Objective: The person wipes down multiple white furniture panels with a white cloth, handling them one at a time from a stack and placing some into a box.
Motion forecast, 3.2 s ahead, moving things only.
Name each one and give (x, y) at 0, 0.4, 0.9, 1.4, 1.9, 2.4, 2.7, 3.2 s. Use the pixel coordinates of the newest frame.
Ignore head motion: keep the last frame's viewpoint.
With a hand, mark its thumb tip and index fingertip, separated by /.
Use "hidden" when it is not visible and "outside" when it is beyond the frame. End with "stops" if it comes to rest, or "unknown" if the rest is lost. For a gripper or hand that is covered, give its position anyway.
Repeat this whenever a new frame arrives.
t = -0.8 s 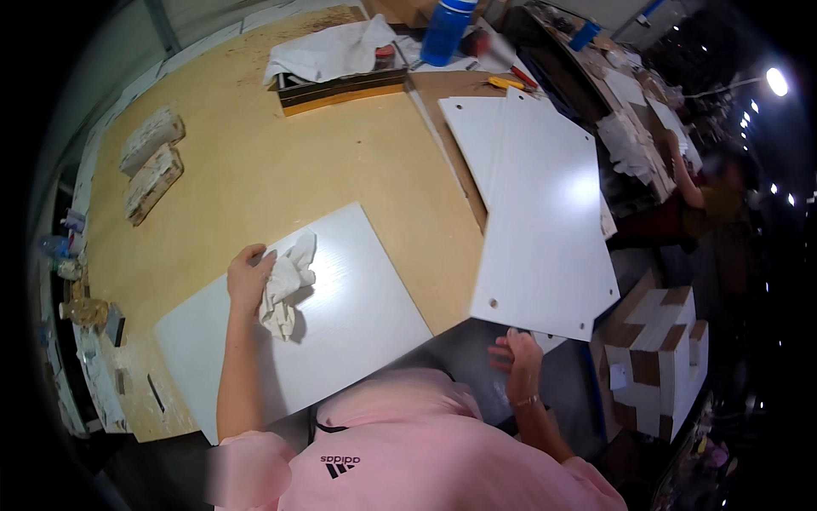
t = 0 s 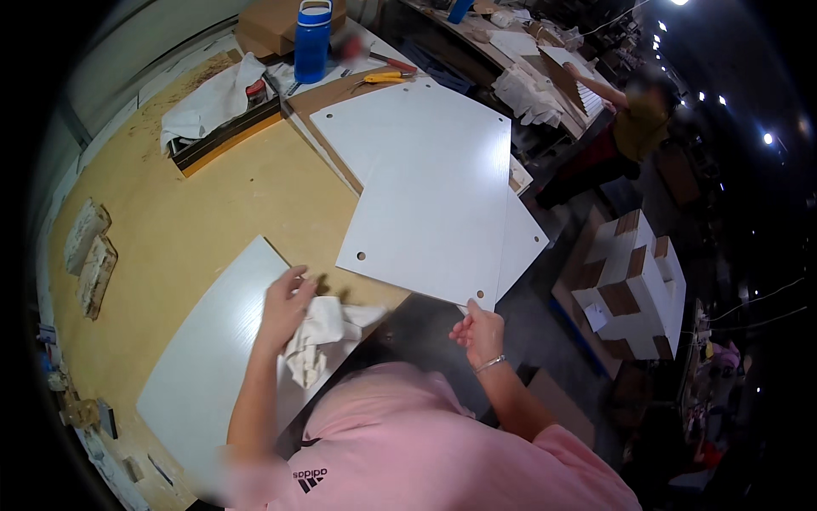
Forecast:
white cloth: (319, 336) (384, 344) (422, 350) (239, 326) (249, 370) (206, 345) (377, 365) (324, 450)
white panel with corner holes: (437, 198) (441, 193) (444, 189) (445, 173) stops
plain white panel: (230, 364) (230, 364) (230, 364) (237, 365) (240, 386) (238, 381) (246, 380) (243, 377)
left hand: (307, 281)/(303, 273) (387, 295)/(390, 311) (425, 302)/(423, 315) (216, 301)/(208, 304) (253, 363)/(245, 340) (202, 339)/(188, 327) (383, 389)/(390, 379) (287, 436)/(300, 428)
right hand: (469, 301)/(464, 321) (512, 290)/(521, 306) (544, 238)/(553, 246) (372, 337)/(370, 347) (375, 347)/(369, 346) (367, 336)/(360, 341) (385, 334)/(378, 337) (353, 385)/(315, 364)

